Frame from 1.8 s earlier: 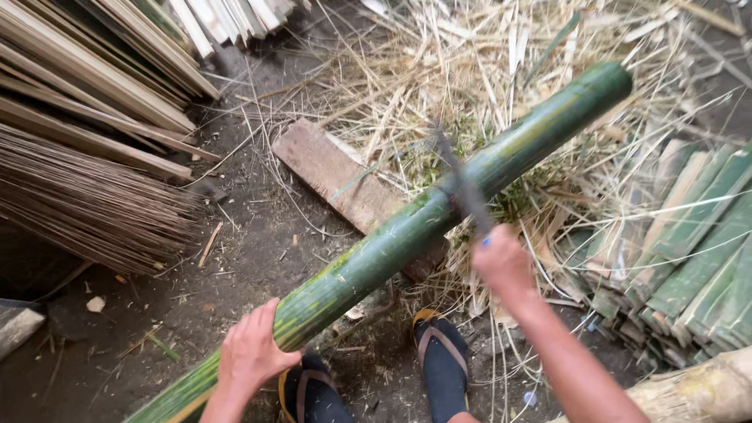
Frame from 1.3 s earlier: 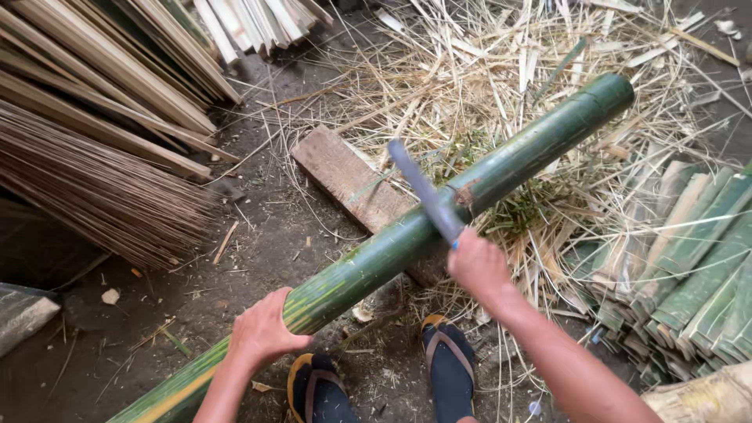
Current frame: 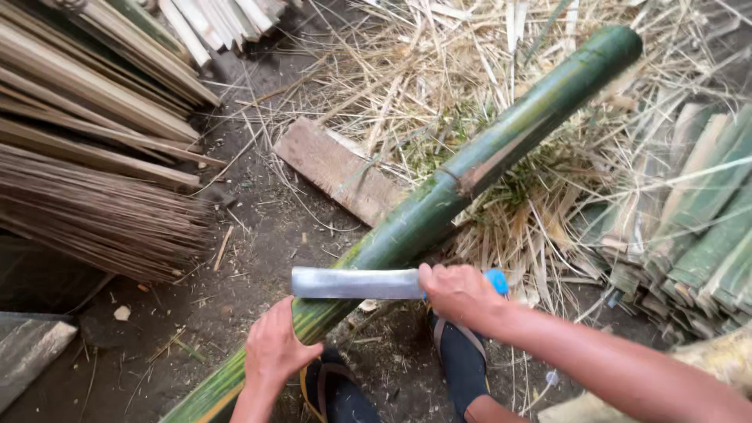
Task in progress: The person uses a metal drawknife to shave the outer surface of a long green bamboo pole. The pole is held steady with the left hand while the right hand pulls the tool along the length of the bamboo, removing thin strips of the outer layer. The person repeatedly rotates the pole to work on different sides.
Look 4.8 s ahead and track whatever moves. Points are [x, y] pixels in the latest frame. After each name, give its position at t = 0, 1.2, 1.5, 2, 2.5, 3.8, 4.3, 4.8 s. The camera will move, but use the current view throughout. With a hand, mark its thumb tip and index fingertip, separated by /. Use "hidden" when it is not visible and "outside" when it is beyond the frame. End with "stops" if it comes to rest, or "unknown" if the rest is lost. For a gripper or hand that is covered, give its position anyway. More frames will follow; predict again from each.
green bamboo pole: [402, 235] [391, 251] [380, 251] [384, 246] [381, 247] [388, 242] [397, 261] [392, 268]
metal knife with blue handle: [394, 283] [516, 141] [404, 263] [397, 278] [413, 232] [622, 107] [415, 246] [450, 204]
left hand: [317, 344]/[288, 293] [316, 351]/[284, 302] [307, 348]/[284, 303] [308, 343]/[287, 300] [307, 343]/[290, 300] [312, 345]/[288, 302] [337, 361]/[305, 318] [334, 359]/[304, 314]
right hand: [451, 265]/[449, 253] [532, 199]/[536, 203] [457, 273]/[458, 268] [451, 275]/[447, 265] [458, 253]/[460, 244] [609, 169]/[617, 177] [467, 264]/[468, 262] [490, 247]/[493, 243]

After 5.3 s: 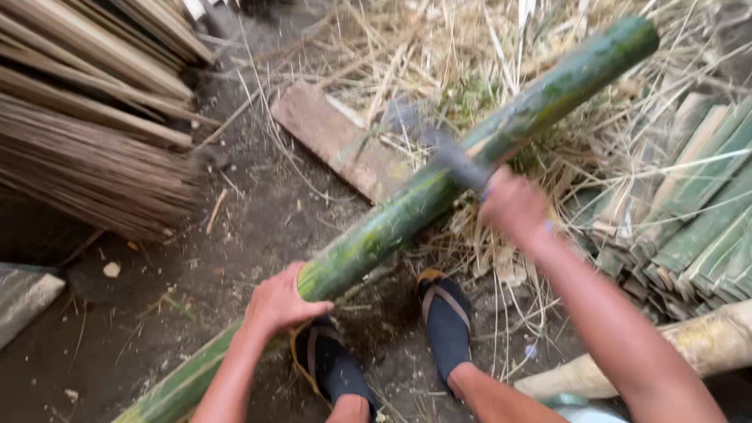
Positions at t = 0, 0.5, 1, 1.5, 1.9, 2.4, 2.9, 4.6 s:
green bamboo pole: [388, 226] [393, 220] [390, 218] [406, 227] [413, 222] [414, 214] [413, 211] [422, 218]
metal knife with blue handle: [458, 162] [466, 151] [455, 170] [461, 175] [531, 120] [514, 118] [491, 123] [496, 172]
left hand: [328, 312]/[306, 271] [320, 310]/[301, 269] [309, 307]/[303, 281] [336, 325]/[305, 274] [337, 322]/[309, 275] [331, 320]/[309, 275] [325, 318]/[310, 279] [341, 329]/[312, 272]
right hand: [496, 190]/[503, 187] [502, 189]/[506, 181] [498, 200]/[503, 200] [484, 225]/[493, 224] [528, 176]/[536, 181] [518, 176]/[521, 182] [505, 179]/[509, 178] [521, 224]/[528, 224]

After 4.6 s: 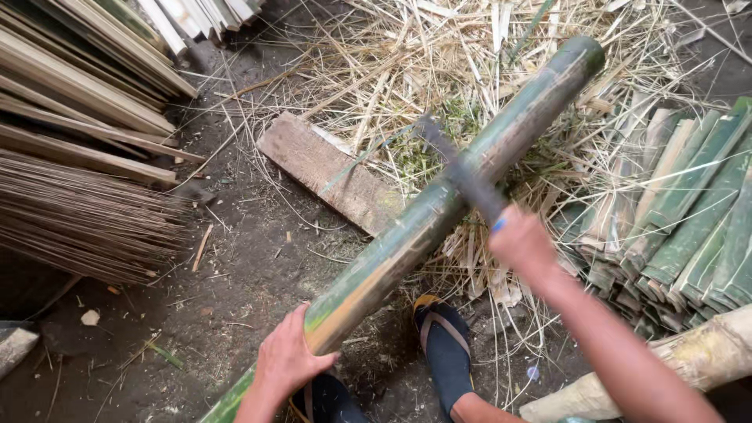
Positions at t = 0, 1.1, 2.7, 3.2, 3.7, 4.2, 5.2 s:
green bamboo pole: [405, 237] [400, 230] [407, 235] [396, 228] [389, 231] [388, 222] [384, 225]
metal knife with blue handle: [474, 186] [400, 276] [446, 201] [433, 189] [423, 200] [401, 237] [400, 244]
left hand: [333, 357]/[300, 301] [331, 347]/[301, 299] [331, 348]/[299, 298] [327, 344]/[296, 298] [324, 345]/[297, 301] [323, 339]/[298, 298] [312, 338]/[306, 305]
right hand: [503, 235]/[510, 234] [459, 258]/[457, 254] [475, 232]/[486, 225] [466, 223]/[476, 220] [461, 229]/[465, 229] [445, 257]/[448, 246] [453, 260]/[450, 252]

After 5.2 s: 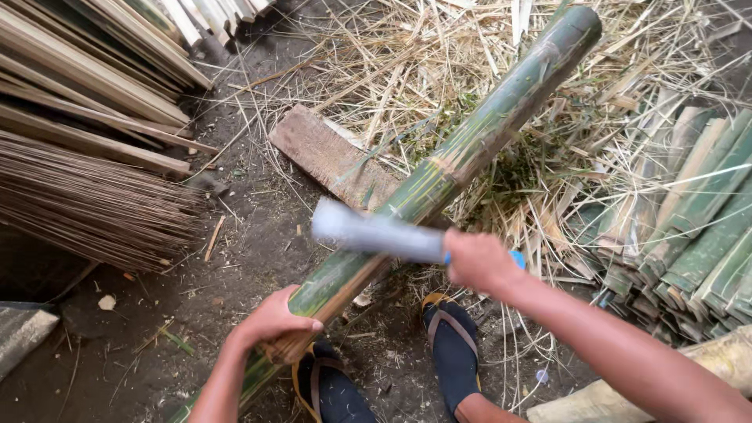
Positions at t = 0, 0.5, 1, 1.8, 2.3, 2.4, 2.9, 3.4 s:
green bamboo pole: [394, 221] [419, 232] [424, 226] [429, 220] [425, 234] [417, 231] [420, 233] [413, 233]
metal knife with blue handle: [409, 241] [511, 157] [456, 195] [468, 184] [405, 292] [450, 193] [494, 149] [456, 181]
left hand: [317, 329]/[312, 296] [340, 349]/[309, 293] [343, 341]/[311, 294] [344, 343]/[312, 294] [336, 346]/[317, 298] [337, 349]/[314, 303] [337, 347]/[309, 303] [331, 345]/[309, 302]
right hand: [462, 260]/[459, 251] [535, 203]/[551, 203] [488, 234]/[496, 230] [513, 206]/[517, 209] [464, 293]/[453, 286] [483, 234]/[487, 226] [523, 195]/[528, 194] [491, 218]/[497, 212]

